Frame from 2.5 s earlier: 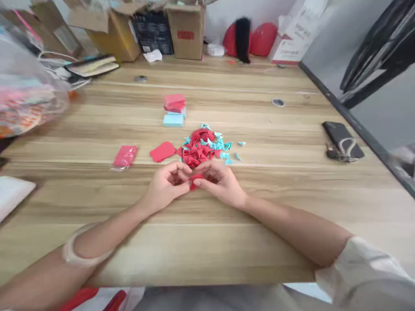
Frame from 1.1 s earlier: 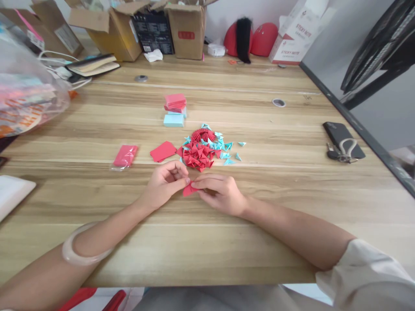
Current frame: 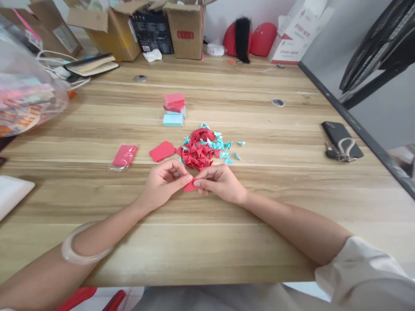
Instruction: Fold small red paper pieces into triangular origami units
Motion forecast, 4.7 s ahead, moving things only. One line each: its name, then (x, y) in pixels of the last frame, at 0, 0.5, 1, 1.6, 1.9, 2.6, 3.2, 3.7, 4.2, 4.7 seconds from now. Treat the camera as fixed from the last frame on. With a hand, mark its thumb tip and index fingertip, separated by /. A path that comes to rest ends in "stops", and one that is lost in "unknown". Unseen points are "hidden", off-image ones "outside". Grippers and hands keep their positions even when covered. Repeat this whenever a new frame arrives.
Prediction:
small red folded paper piece: (190, 186) (190, 184) (192, 181) (191, 170) (188, 174) (192, 180) (193, 179) (192, 183) (192, 185) (192, 187)
left hand: (194, 178)/(185, 179) (194, 178)/(185, 174) (195, 177)/(182, 178) (190, 170)/(179, 169) (187, 170)/(178, 168) (195, 177)/(185, 174) (194, 176)/(181, 177) (195, 178)/(182, 179) (196, 181)/(182, 181) (196, 182)/(184, 183)
right hand: (192, 185)/(194, 187) (192, 183)/(198, 188) (194, 182)/(198, 182) (194, 187)/(189, 180) (196, 186)/(189, 184) (197, 177)/(196, 176) (198, 177)/(197, 176) (195, 182)/(196, 180) (193, 184)/(196, 182) (193, 187)/(197, 184)

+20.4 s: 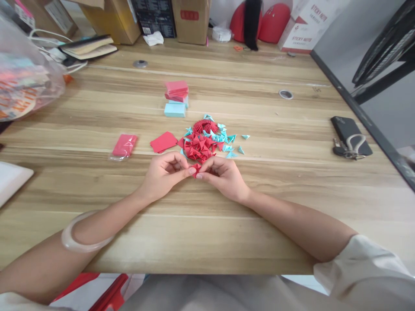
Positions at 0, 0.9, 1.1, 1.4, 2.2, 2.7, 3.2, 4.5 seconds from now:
left hand: (198, 171)/(186, 171) (197, 170)/(184, 169) (197, 170)/(186, 164) (196, 169)/(189, 159) (199, 171)/(192, 168) (199, 173)/(199, 169) (202, 176)/(196, 172) (197, 171)/(193, 161)

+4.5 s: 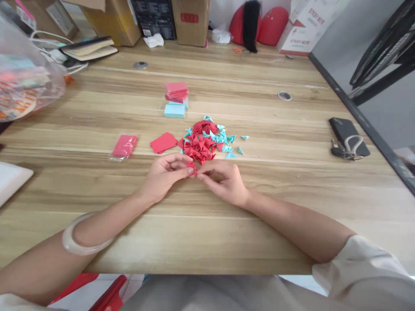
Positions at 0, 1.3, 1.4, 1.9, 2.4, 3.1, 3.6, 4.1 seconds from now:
small red folded paper piece: (192, 169) (192, 174) (193, 174) (193, 174) (192, 170) (192, 176) stops
left hand: (197, 171)/(192, 162) (196, 168)/(193, 169) (197, 169)/(194, 169) (197, 171)/(193, 168) (197, 171)/(191, 166) (199, 170)/(194, 170) (200, 172)/(195, 172) (199, 173)/(195, 175)

